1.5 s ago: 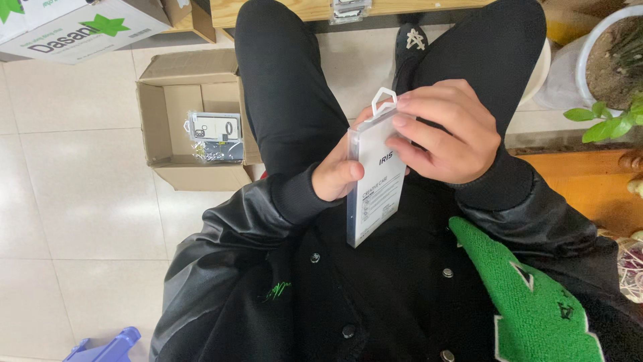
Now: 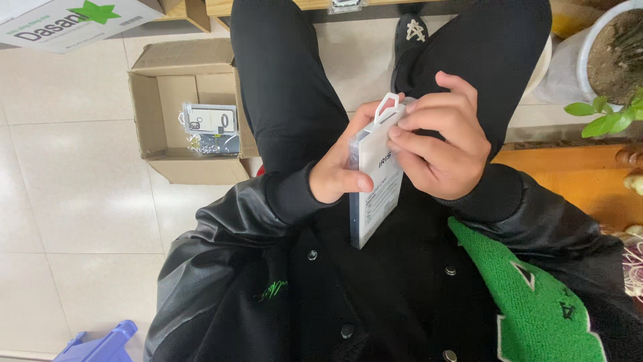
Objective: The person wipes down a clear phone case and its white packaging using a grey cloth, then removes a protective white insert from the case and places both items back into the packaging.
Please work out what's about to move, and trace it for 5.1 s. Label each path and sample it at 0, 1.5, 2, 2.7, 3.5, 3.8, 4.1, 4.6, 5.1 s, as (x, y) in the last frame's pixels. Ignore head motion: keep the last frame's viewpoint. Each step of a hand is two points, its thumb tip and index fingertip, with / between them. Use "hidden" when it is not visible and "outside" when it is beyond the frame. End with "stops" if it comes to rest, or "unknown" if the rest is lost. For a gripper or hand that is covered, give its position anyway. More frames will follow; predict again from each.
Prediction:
blue-edged phone case in white IRIS packaging: (377, 179) (382, 181) (363, 156) (387, 26) outside outside outside (355, 42) (357, 40)
left hand: (368, 184)/(397, 105) (371, 192)/(404, 107) (342, 148)/(380, 70) (353, 11)/outside outside outside outside outside outside
right hand: (393, 129)/(392, 139) (393, 137)/(401, 139) (366, 162)/(371, 115) (421, 33)/(406, 17) outside outside outside outside outside

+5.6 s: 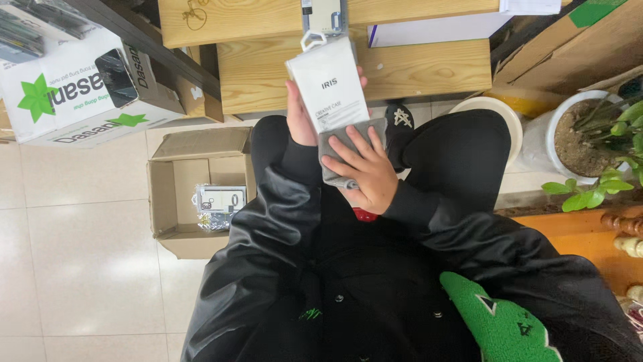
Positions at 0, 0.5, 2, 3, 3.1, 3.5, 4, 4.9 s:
blue-edged phone case in white IRIS packaging: (332, 101) (359, 95) (353, 98) (333, 110) (340, 114) (351, 162) (334, 100) (329, 93)
grey cloth: (350, 151) (377, 126) (375, 102) (359, 123) (379, 118) (363, 89) (343, 143) (391, 141)
left hand: (288, 82)/(343, 59) (363, 131)/(351, 60) (359, 136)/(343, 68) (313, 79)/(339, 72) (323, 90)/(341, 85) (327, 98)/(353, 90) (291, 84)/(344, 62) (288, 71)/(321, 55)
right hand: (340, 186)/(323, 158) (378, 141)/(363, 96) (370, 105)/(368, 68) (368, 135)/(358, 132) (399, 103)/(396, 110) (335, 127)/(335, 86) (324, 191)/(313, 164) (405, 110)/(417, 135)

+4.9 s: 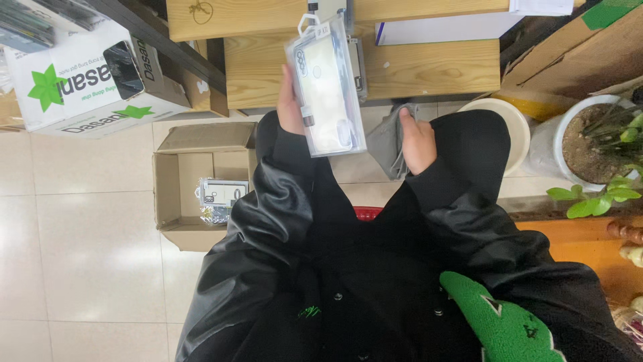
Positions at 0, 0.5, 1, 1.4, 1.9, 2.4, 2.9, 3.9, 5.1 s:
blue-edged phone case in white IRIS packaging: (325, 90) (322, 8) outside outside outside outside stops
grey cloth: (390, 141) (392, 55) (366, 82) (362, 90) (369, 68) (404, 39) (428, 16) (370, 51) (406, 1)
black-edged phone case in clear and white packaging: (358, 70) (358, 70) (358, 70) (358, 70) (358, 70) (358, 70) (348, 63) (349, 41) (365, 34)
left hand: (286, 67)/(320, 51) outside outside (329, 41)/outside (326, 38)/outside (361, 30)/(359, 17) (367, 90)/(342, 72) (377, 75)/(377, 63) (333, 18)/(372, 7)
right hand: (405, 110)/(416, 135) (416, 19)/(404, 33) (356, 60)/(380, 81) (352, 62)/(367, 91) (367, 44)/(383, 74) (432, 5)/(431, 38) outside/(450, 33) (358, 76)/(353, 59) (403, 13)/(391, 11)

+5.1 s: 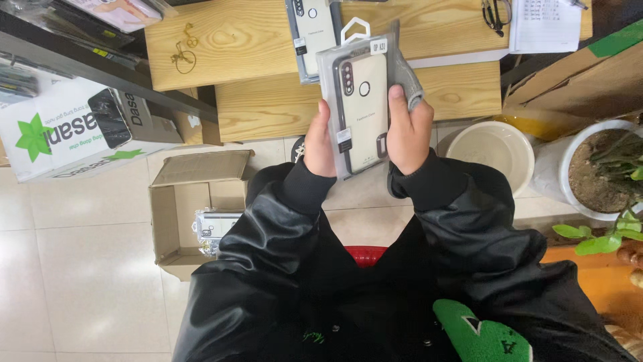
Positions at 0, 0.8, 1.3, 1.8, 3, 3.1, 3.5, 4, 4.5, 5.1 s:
grey cloth: (403, 72) (357, 79) (370, 78) (344, 106) (400, 107) (395, 108) (397, 100) (379, 96) (403, 93) (397, 98)
black-edged phone case in clear and white packaging: (360, 106) (333, 132) (355, 165) (333, 71) (380, 102) (377, 100) (384, 108) (372, 105) (375, 94) (396, 114)
left hand: (324, 97)/(366, 81) (307, 102)/(355, 79) (342, 101)/(377, 84) (293, 80)/(346, 58) (386, 144)/(361, 63) (384, 137)/(356, 60) (384, 148)/(371, 71) (372, 154)/(341, 66) (375, 132)/(328, 51) (391, 159)/(365, 75)
right hand: (400, 87)/(387, 79) (343, 127)/(346, 76) (348, 139)/(330, 93) (323, 156)/(305, 123) (411, 118)/(384, 69) (405, 121)/(379, 74) (409, 108)/(384, 62) (381, 92)/(367, 63) (422, 99)/(391, 55) (405, 99)/(379, 59)

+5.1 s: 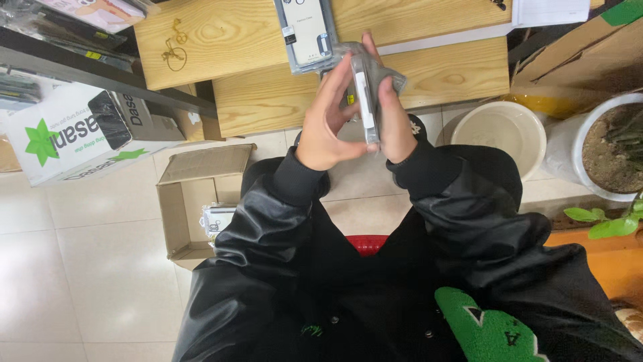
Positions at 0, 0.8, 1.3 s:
black-edged phone case in clear and white packaging: (365, 99) (356, 101) (338, 86)
left hand: (379, 146)/(347, 58) (376, 134)/(347, 57) (359, 112)/(317, 46)
right hand: (388, 81)/(363, 39) (401, 83)/(386, 29) (392, 85)/(365, 44)

